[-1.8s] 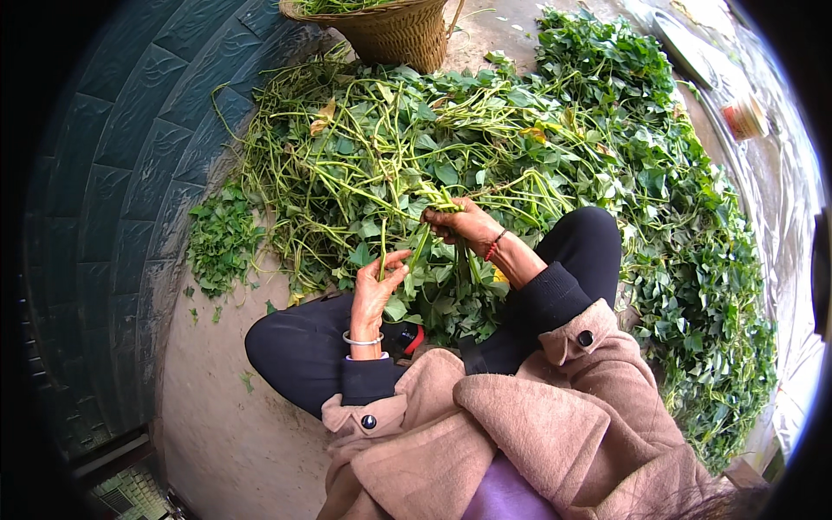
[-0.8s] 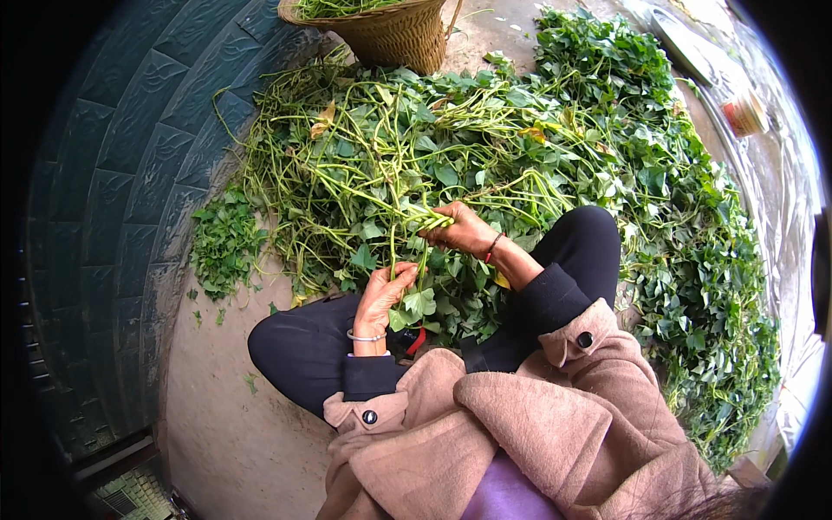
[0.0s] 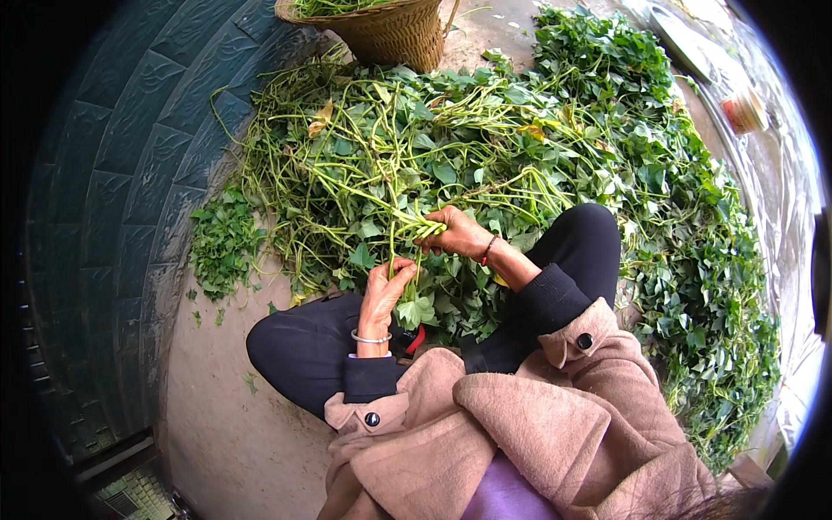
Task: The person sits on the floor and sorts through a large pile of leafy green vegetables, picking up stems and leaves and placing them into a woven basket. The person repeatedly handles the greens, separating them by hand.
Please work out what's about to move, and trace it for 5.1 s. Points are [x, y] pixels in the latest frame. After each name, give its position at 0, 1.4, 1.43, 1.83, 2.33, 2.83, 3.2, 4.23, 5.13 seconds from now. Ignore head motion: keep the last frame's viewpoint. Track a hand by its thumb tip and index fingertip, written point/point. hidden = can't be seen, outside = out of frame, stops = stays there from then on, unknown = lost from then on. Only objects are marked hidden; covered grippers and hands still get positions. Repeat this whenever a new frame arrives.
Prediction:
bunch of leafy green stems: [433, 234] [435, 227] [431, 232] [429, 237] [466, 199] [447, 209] [446, 212] [462, 197] [461, 200]
long green vine: [391, 234] [349, 236] [361, 233] [388, 235] hidden hidden hidden hidden hidden
small leafy vine tip: hidden hidden hidden hidden [418, 298] [427, 317] [425, 309] [348, 275] [345, 271]
left hand: [414, 269]/[417, 269] [382, 252]/[387, 251] [392, 254]/[395, 251] [423, 267]/[420, 250] [331, 255]/[339, 248] [432, 274]/[436, 269] [431, 281]/[436, 277] [303, 267]/[304, 259] [295, 254]/[299, 244]
right hand: [419, 243]/[414, 241] [425, 234]/[423, 230] [420, 239]/[419, 234] [422, 242]/[417, 233] [453, 194]/[453, 197] [434, 212]/[429, 210] [435, 215]/[430, 212] [450, 198]/[448, 197] [454, 202]/[451, 201]

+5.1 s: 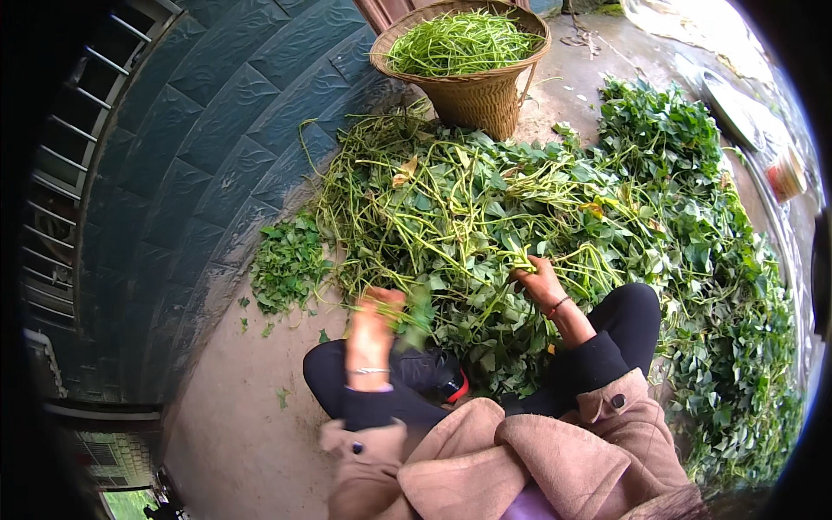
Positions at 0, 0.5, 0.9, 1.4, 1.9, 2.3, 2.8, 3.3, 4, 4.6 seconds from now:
bunch of leafy green stems: [523, 269] [519, 275] [520, 275] [519, 272] [477, 316] [479, 317] [539, 260] [495, 292] [534, 266] [491, 306]
long green vine: hidden hidden [475, 273] [440, 279] [450, 276] [455, 277] [446, 269] [473, 281] [458, 269] [477, 276]
left hand: [368, 293]/[373, 286] [422, 298]/[424, 284] [456, 311]/[461, 306] [445, 305]/[450, 301] [453, 305]/[454, 302] [456, 309]/[457, 306] [441, 303]/[448, 294] [465, 313]/[468, 307] [450, 305]/[451, 299] [477, 316]/[475, 307]
right hand: [517, 270]/[514, 269] [507, 276]/[505, 275] [508, 273]/[505, 275] [503, 276]/[499, 274] [469, 328]/[464, 314] [481, 327]/[473, 316] [531, 262]/[534, 255] [483, 303]/[477, 296] [523, 267]/[522, 256] [483, 316]/[483, 305]

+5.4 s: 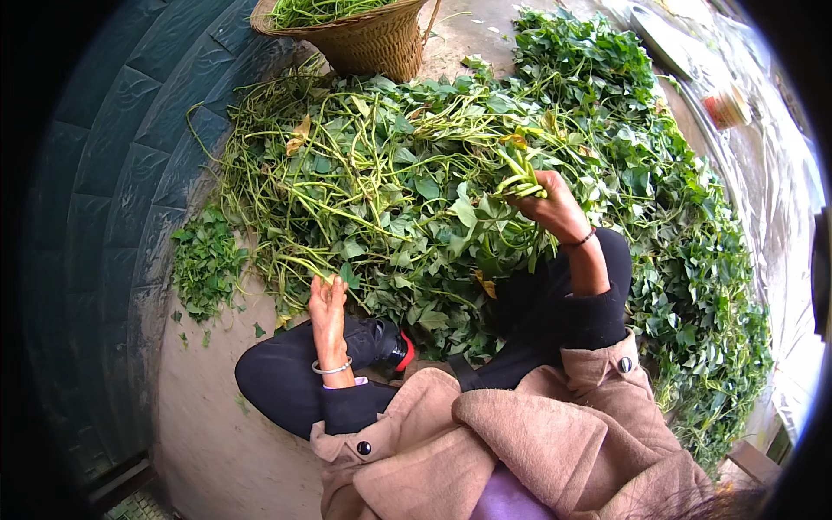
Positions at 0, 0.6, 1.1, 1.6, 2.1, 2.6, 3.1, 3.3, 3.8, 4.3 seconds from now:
bunch of leafy green stems: [523, 191] [432, 268] [445, 233] [410, 260] [388, 276] [381, 279] [375, 276] [370, 278] [368, 281] [357, 282]
long green vine: [302, 261] [397, 261] [363, 263] hidden hidden hidden hidden hidden hidden hidden
left hand: [339, 278]/[327, 266] [424, 292]/[429, 279] [403, 279]/[412, 281] [441, 294]/[440, 290] [401, 276]/[408, 269] [374, 270]/[392, 262] [338, 273]/[349, 267] [329, 274]/[339, 270] [319, 273]/[326, 271] [349, 270]/[354, 265]
right hand: [505, 202]/[503, 197] [429, 285]/[419, 283] [429, 241]/[429, 244] [394, 265]/[394, 268] [410, 248]/[416, 224] [411, 281]/[408, 270] [425, 275]/[423, 268] [423, 282]/[424, 270] [425, 279]/[425, 256] [418, 290]/[418, 257]

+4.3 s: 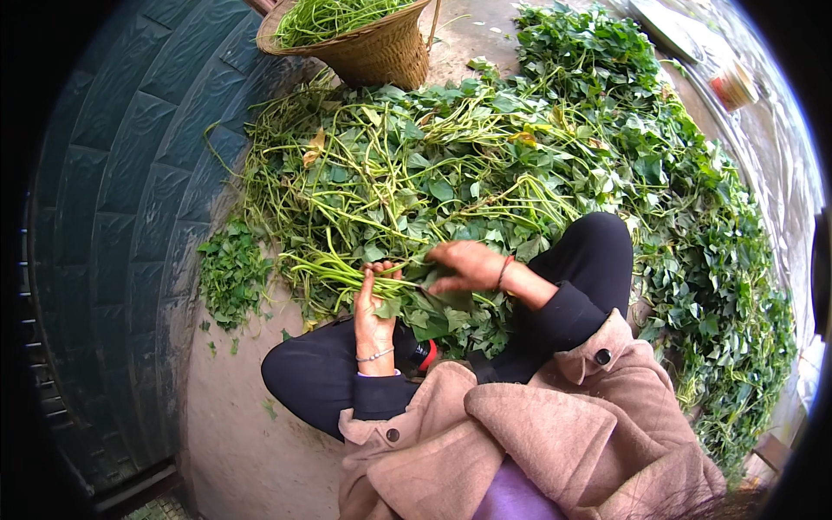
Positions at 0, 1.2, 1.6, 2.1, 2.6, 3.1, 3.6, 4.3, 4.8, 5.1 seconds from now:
bunch of leafy green stems: [374, 282] [356, 279] [363, 283] [382, 276] [367, 278] [358, 282] [364, 279] [369, 275] [361, 281] [348, 282]
left hand: [366, 272]/[370, 266] [317, 281]/[322, 277] [332, 279]/[338, 275] [391, 272]/[392, 260] [364, 269]/[373, 268] [348, 275]/[362, 279] [362, 277]/[374, 280] [375, 271]/[389, 275] [346, 272]/[358, 277] [342, 274]/[357, 274]
right hand: [432, 287]/[432, 256] [473, 258]/[469, 254] [512, 173]/[515, 170] [436, 279]/[439, 272] [446, 263]/[445, 258] [438, 242]/[428, 231] [434, 286]/[432, 277] [437, 255]/[438, 245] [449, 236]/[453, 231] [414, 270]/[412, 260]

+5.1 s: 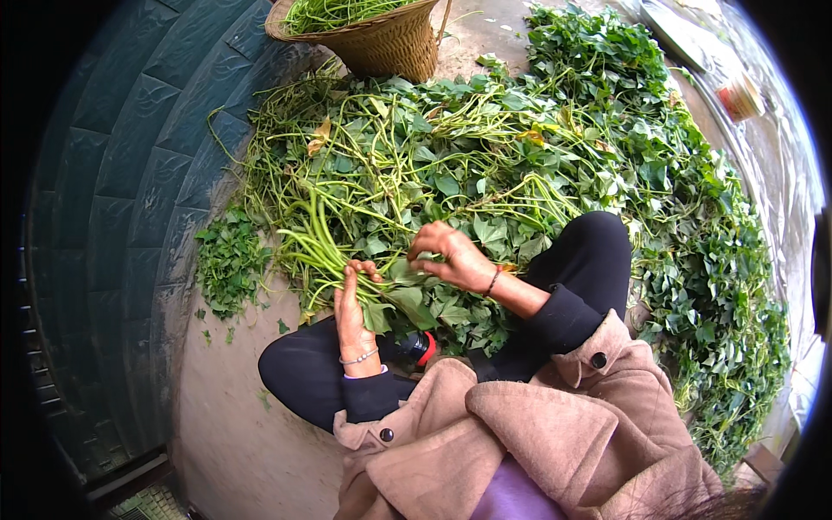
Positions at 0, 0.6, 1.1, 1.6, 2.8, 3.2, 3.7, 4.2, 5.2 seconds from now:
bunch of leafy green stems: [351, 276] [364, 272] [358, 272] [359, 274] [356, 275] [349, 277] [353, 283] [349, 278] [370, 272]
left hand: [345, 267]/[360, 268] [371, 264]/[383, 262] [378, 264]/[379, 255] [379, 264]/[384, 256] [364, 261]/[369, 254] [357, 263]/[364, 256] [354, 265]/[363, 258] [351, 264]/[361, 253] [359, 264]/[371, 254]
right hand: [419, 266]/[417, 255] [422, 269]/[422, 261] [417, 283]/[417, 273] [420, 283]/[419, 272] [425, 284]/[421, 276] [425, 313]/[422, 303] [418, 312]/[414, 313] [420, 288]/[409, 294] [422, 286]/[414, 279]

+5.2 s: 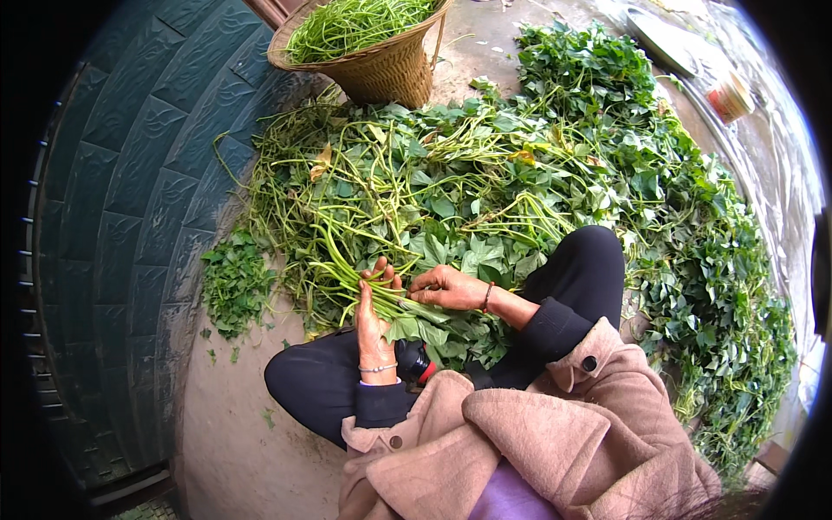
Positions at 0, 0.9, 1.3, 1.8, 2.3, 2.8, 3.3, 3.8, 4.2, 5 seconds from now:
left hand: [358, 282]/[370, 272] [366, 280]/[376, 272] [364, 281]/[375, 273] [360, 282]/[370, 274] [387, 279]/[385, 270] [385, 280]/[382, 275] [391, 282]/[385, 272] [391, 281]/[389, 277] [396, 280]/[396, 278] [383, 280]/[387, 274]
right hand: [418, 302]/[411, 295] [428, 294]/[425, 287] [432, 296]/[430, 291] [441, 255]/[436, 245] [417, 294]/[415, 284] [418, 291]/[415, 282] [418, 297]/[414, 284] [432, 274]/[433, 267] [434, 257]/[430, 261] [421, 286]/[423, 278]

